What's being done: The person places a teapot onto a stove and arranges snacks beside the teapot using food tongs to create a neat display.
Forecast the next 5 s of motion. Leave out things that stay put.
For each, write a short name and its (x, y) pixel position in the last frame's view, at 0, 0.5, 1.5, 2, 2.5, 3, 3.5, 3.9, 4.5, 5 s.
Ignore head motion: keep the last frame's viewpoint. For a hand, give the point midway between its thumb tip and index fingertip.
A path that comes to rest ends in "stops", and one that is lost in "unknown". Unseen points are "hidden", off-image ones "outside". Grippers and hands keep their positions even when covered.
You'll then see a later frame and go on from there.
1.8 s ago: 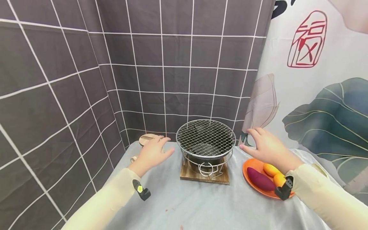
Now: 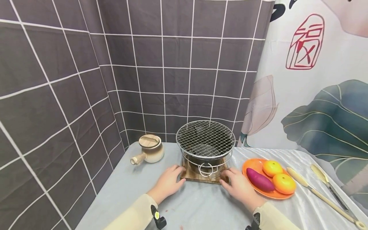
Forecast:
left hand: (187, 176) (190, 177) (193, 181) (193, 182) (183, 172) (165, 159) (151, 156) (146, 156) stops
right hand: (223, 180) (221, 181) (217, 186) stops

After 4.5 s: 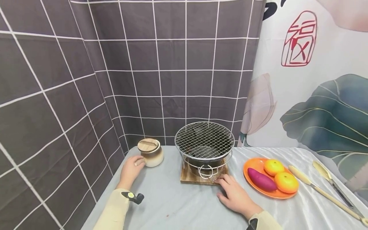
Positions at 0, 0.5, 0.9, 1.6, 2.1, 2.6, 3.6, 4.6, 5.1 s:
ceramic teapot with wooden lid: (151, 153) (150, 153) (151, 153) (152, 154) (153, 146) (153, 137) (157, 122) (176, 115) (184, 115)
left hand: (145, 161) (145, 161) (146, 161) (147, 161) (147, 154) (146, 144) (148, 128) (167, 120) (176, 120)

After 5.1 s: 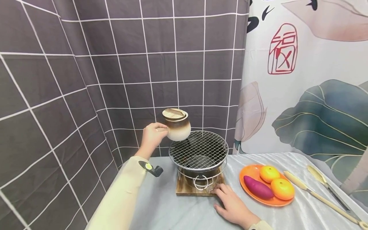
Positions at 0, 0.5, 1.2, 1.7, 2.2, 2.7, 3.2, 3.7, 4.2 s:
ceramic teapot with wooden lid: (177, 125) (184, 127) (187, 129) stops
left hand: (169, 130) (176, 132) (180, 134) (180, 136) (180, 137) (180, 137) (177, 134) (168, 134) (162, 145)

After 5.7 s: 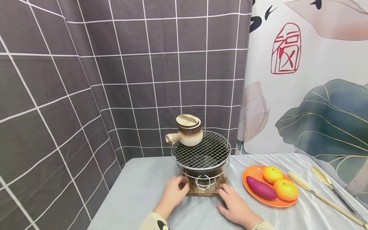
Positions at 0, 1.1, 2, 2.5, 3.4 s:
left hand: (190, 184) (202, 197) stops
right hand: (218, 201) (218, 200) (234, 193) (274, 186) (330, 185)

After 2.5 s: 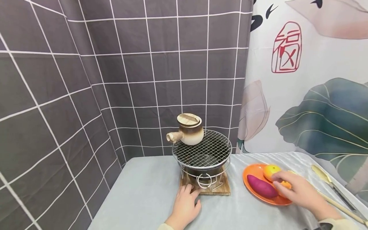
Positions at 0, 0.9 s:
right hand: (276, 185) (331, 183)

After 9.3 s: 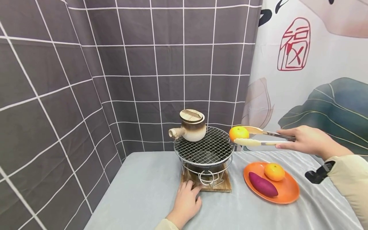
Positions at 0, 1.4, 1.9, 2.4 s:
metal food tongs with cream tips: (266, 138) (237, 135) (239, 135) (250, 137)
orange mandarin: (239, 135) (216, 130) stops
right hand: (280, 140) (248, 137) (251, 137) (262, 140)

